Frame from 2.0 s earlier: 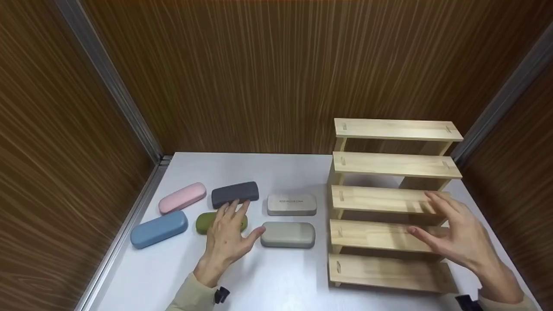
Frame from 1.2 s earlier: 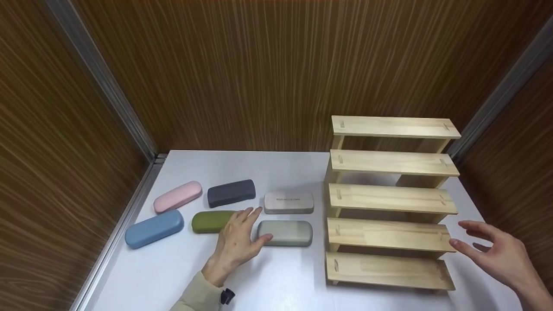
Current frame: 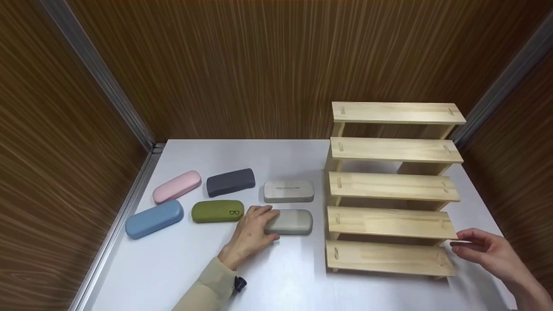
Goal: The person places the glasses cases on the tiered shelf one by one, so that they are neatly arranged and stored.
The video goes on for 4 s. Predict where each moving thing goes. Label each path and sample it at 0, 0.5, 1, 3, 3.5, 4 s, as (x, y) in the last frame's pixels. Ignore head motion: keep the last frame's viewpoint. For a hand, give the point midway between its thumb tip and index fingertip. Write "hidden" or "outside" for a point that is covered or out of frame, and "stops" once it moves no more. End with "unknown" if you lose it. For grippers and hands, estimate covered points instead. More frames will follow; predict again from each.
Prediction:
pale gray-green glasses case: (286, 221) (286, 222) (286, 221) (303, 178) (319, 166) hidden
left hand: (284, 221) (282, 220) (283, 220) (298, 178) (314, 166) unknown
right hand: (455, 244) (443, 253) (443, 252) unknown

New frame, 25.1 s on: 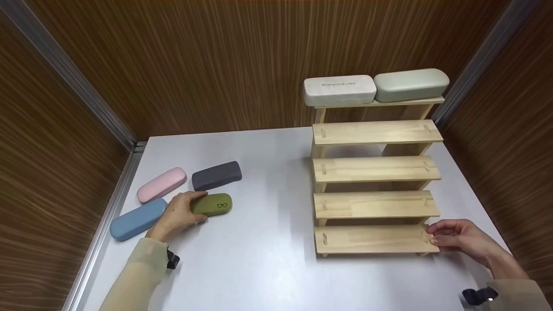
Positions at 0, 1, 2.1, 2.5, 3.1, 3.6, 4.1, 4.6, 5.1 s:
olive green glasses case: (206, 205) (210, 202) (224, 190) (234, 185) (256, 175) (268, 167) (280, 159) (295, 152) hidden
left hand: (212, 203) (216, 198) (230, 189) (240, 183) (261, 173) (272, 165) (284, 159) (297, 150) unknown

